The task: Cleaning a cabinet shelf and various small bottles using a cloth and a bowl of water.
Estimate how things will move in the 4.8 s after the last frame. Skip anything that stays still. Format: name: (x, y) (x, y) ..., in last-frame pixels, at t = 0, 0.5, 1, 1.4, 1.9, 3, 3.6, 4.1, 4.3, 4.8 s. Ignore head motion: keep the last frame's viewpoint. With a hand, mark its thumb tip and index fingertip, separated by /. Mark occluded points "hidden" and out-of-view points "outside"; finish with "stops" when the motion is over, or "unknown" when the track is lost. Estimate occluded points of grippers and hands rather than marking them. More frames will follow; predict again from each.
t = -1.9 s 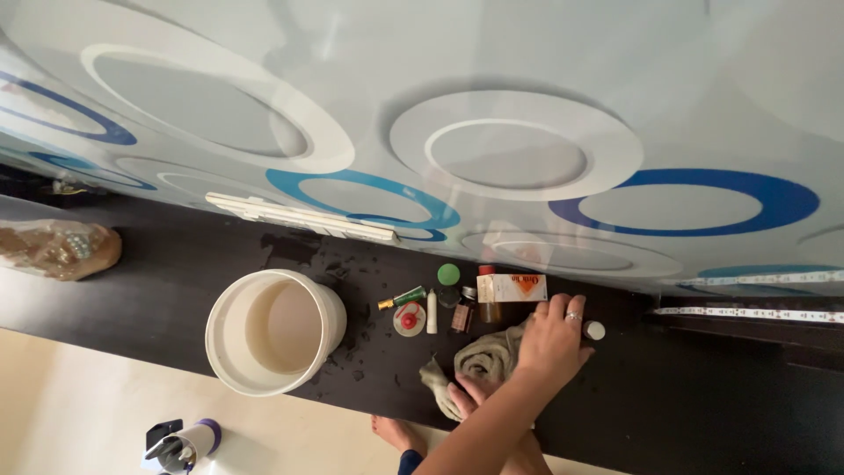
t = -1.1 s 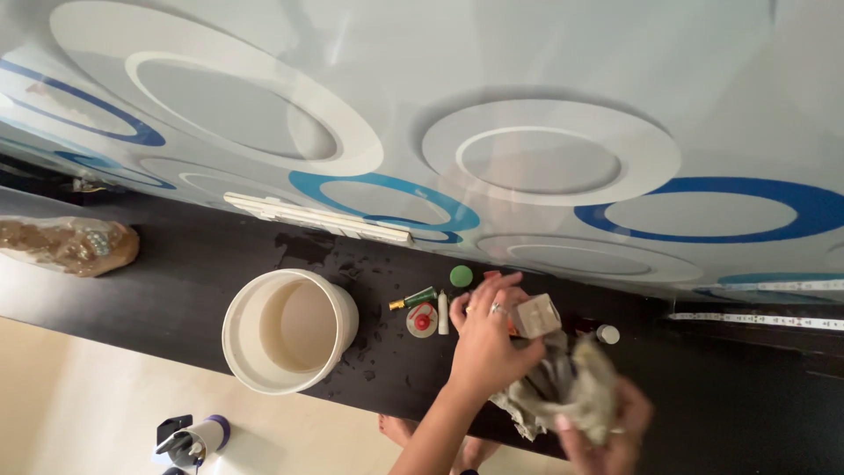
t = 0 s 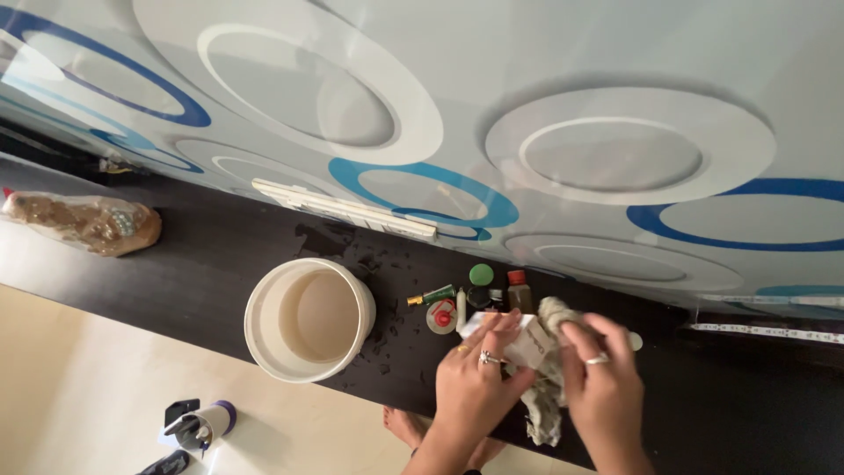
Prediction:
beige cleaning cloth: (549, 363) (540, 384) (540, 353) (538, 353) (538, 382) (538, 382) (542, 384) (538, 384) (540, 384) (536, 367)
white and orange carton: (517, 338) (495, 321) (494, 327) (491, 327) (505, 324) (601, 328) stops
small brown bottle with silver cap: (496, 300) (496, 300) (496, 300) (496, 300) (496, 300) (496, 300) (489, 341) (496, 343) (500, 337) (495, 350)
left hand: (524, 362)/(514, 326) (509, 353)/(489, 304) (526, 360)/(509, 319) (537, 359)/(514, 314) (512, 328)/(479, 314) (516, 352)/(509, 336) (488, 361)/(477, 330) (501, 358)/(505, 346) (500, 347)/(504, 325) (507, 357)/(488, 335)
right hand: (563, 343)/(566, 325) (563, 396)/(545, 369) (551, 356)/(550, 333) (548, 372)/(541, 346) (563, 366)/(567, 357) (543, 408)/(554, 385) (511, 380)/(500, 356) (513, 353)/(523, 332) (522, 363)/(525, 330) (563, 328)/(570, 314)

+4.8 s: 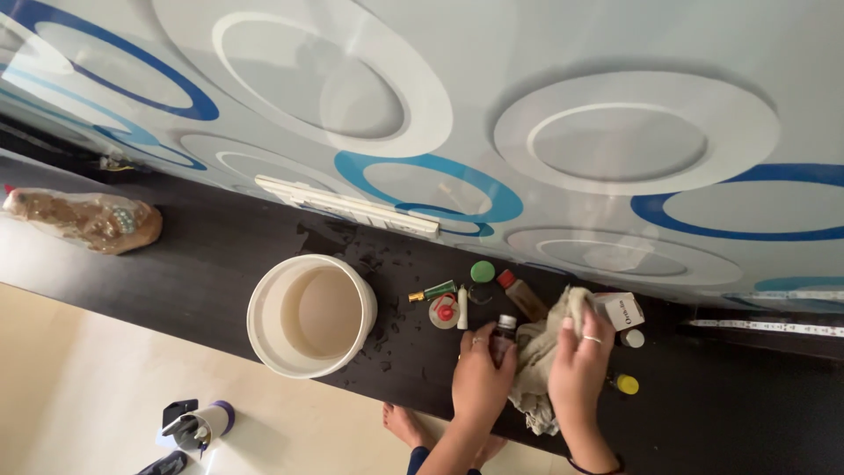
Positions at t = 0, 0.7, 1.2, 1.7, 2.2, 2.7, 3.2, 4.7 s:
beige cleaning cloth: (541, 359) (541, 388) (542, 379) (547, 382) (539, 395) (539, 367) (553, 366) (561, 387)
oil bottle with red cap: (521, 294) (519, 294) (508, 319) (526, 340) (528, 357) (487, 353) (524, 367) (562, 323)
left hand: (512, 349)/(492, 327) (508, 339)/(504, 319) (507, 322)/(511, 314) (513, 342)/(529, 332) (543, 376)/(529, 349) (484, 372)/(463, 354) (512, 378)/(510, 373) (561, 329)/(549, 307)
right hand: (568, 319)/(575, 307) (521, 313)/(542, 288) (554, 390)/(556, 355) (565, 359)/(563, 341) (545, 329)/(533, 329) (592, 327)/(569, 342) (619, 357)/(580, 336) (566, 380)/(591, 360)

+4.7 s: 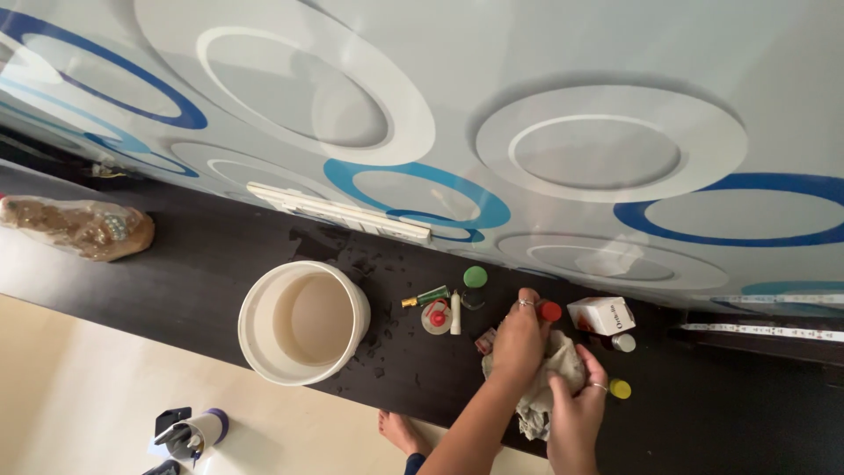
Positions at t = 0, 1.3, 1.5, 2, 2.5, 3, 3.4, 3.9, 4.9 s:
beige cleaning cloth: (547, 380) (536, 363) (532, 362) (532, 377) (538, 347) (539, 355) (529, 361) (523, 377) (547, 366)
oil bottle with red cap: (547, 317) hidden hidden hidden hidden hidden hidden (530, 301) (530, 301)
small jar with green lid: (475, 278) (507, 323) (511, 322) (514, 335) (525, 326) (515, 317) (508, 340) (507, 352) hidden
left hand: (547, 322)/(535, 301) (523, 342)/(509, 312) (528, 327)/(519, 305) (535, 327)/(514, 315) (560, 339)/(515, 290) (541, 324)/(519, 288) (504, 321)/(531, 314) (505, 331)/(518, 341) (510, 293)/(513, 261)
right hand: (552, 373)/(577, 352) (558, 360)/(563, 325) (534, 348)/(536, 310) (555, 336)/(547, 325) (553, 341)/(562, 309) (540, 345)/(554, 311) (545, 358)/(544, 329) (540, 351)/(524, 327) (607, 347)/(580, 344)

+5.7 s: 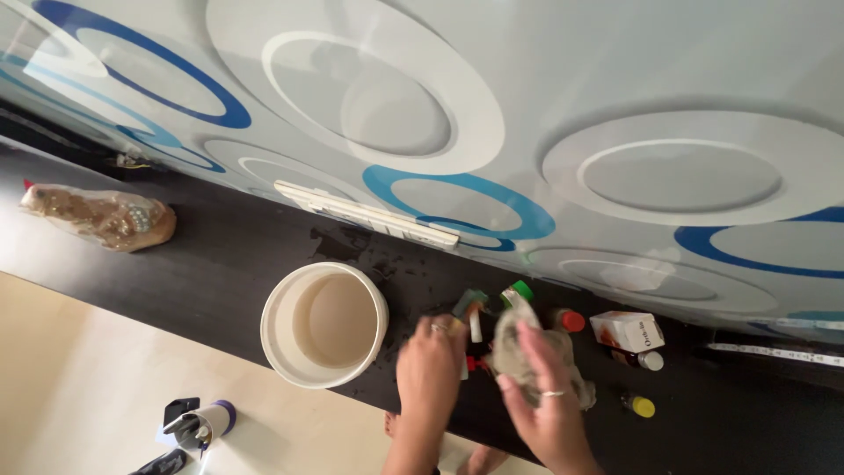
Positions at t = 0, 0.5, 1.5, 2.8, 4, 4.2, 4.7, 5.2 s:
beige cleaning cloth: (530, 354) (531, 348) (543, 378) (525, 378) (525, 346) (537, 369) (550, 379) (550, 380)
slim green bottle with gold cap: (463, 310) (491, 340) (459, 297) (451, 302) stops
yellow-green bottle with black cap: (478, 331) (478, 331) (478, 331) (495, 326) (504, 334) (509, 344) (440, 309) (495, 314)
left hand: (457, 331)/(451, 331) (484, 354)/(478, 344) (465, 314)/(451, 286) (482, 329)/(484, 305) (491, 328)/(506, 325) (491, 329)/(506, 333) (458, 320)/(441, 294) (503, 322)/(494, 298)
right hand: (509, 368)/(529, 323) (526, 362)/(527, 332) (563, 375)/(579, 353) (515, 373)/(521, 326) (523, 364)/(525, 319) (532, 377)/(535, 319) (576, 385)/(581, 357) (582, 389)/(597, 363)

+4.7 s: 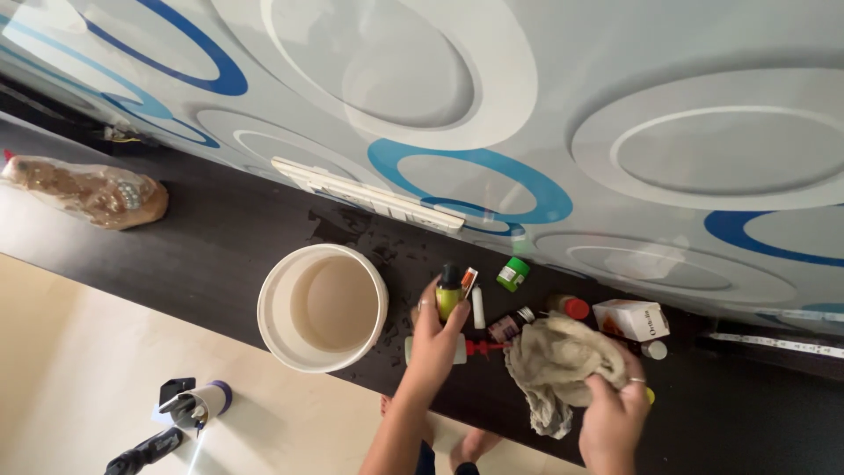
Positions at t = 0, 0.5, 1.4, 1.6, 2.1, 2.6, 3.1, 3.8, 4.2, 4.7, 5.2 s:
beige cleaning cloth: (559, 367) (561, 370) (544, 359) (551, 345) (555, 361) (556, 381) stops
small brown bottle with silver cap: (509, 323) (509, 323) (531, 324) (536, 324) (523, 330) (525, 336) (519, 329) (522, 354) (532, 355) (538, 354) (532, 362)
slim green bottle with gold cap: (468, 281) (468, 281) (468, 281) (468, 281) (468, 281) (468, 281) (468, 281) (468, 281) (468, 281) (453, 291) (454, 317)
yellow-green bottle with black cap: (448, 293) (505, 300) (498, 300) (498, 300) (498, 300) (498, 300) (498, 300) (498, 300) (498, 300) (498, 300) hidden
squeeze bottle with red nozzle: (439, 348) (439, 348) (439, 348) (439, 348) (439, 348) (439, 348) (444, 345) (479, 340) (495, 335) (504, 331) (500, 343)
left hand: (466, 305)/(449, 279) (511, 308)/(502, 283) (511, 332)/(495, 316) (534, 346)/(533, 341) (526, 352)/(512, 328) (504, 363)/(495, 316) (458, 363)/(441, 333) (508, 343)/(489, 294) (448, 314)/(446, 295) (440, 313)/(438, 298) (464, 323)/(465, 307)
right hand: (586, 374)/(592, 345) (592, 378)/(608, 351) (553, 374)/(570, 341) (521, 384)/(546, 339) (553, 383)/(585, 352) (499, 336)/(507, 315) (499, 340)/(518, 310) (494, 361)/(510, 302) (497, 355)/(512, 309) (510, 347)/(531, 306) (499, 358)/(522, 308)

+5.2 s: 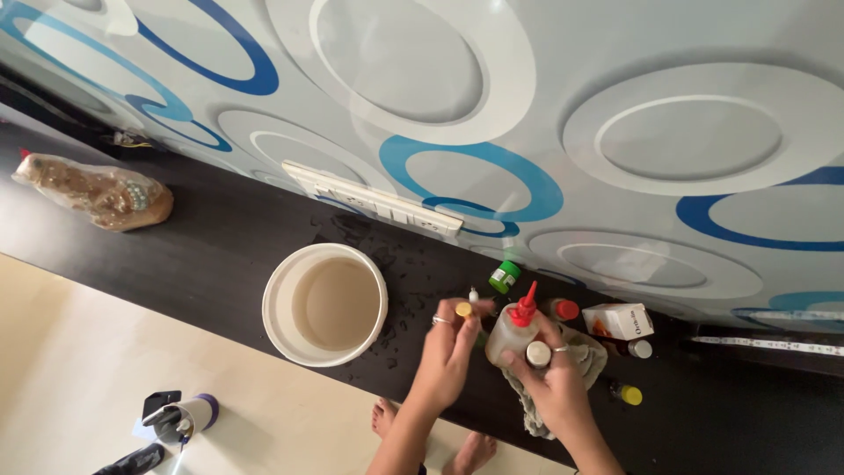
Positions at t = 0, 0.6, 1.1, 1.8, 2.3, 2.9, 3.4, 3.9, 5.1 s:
small brown bottle with silver cap: (538, 358) (564, 358) (701, 335) outside hidden hidden hidden hidden hidden
slim green bottle with gold cap: (463, 314) (468, 335) (548, 325) outside hidden hidden hidden hidden hidden
squeeze bottle with red nozzle: (512, 335) (513, 331) (641, 316) hidden hidden hidden hidden hidden hidden
left hand: (472, 319)/(473, 305) (527, 356)/(486, 324) (651, 350)/(575, 316) unknown
right hand: (504, 355)/(526, 308) (528, 368)/(545, 319) (644, 353)/(677, 275) outside unknown

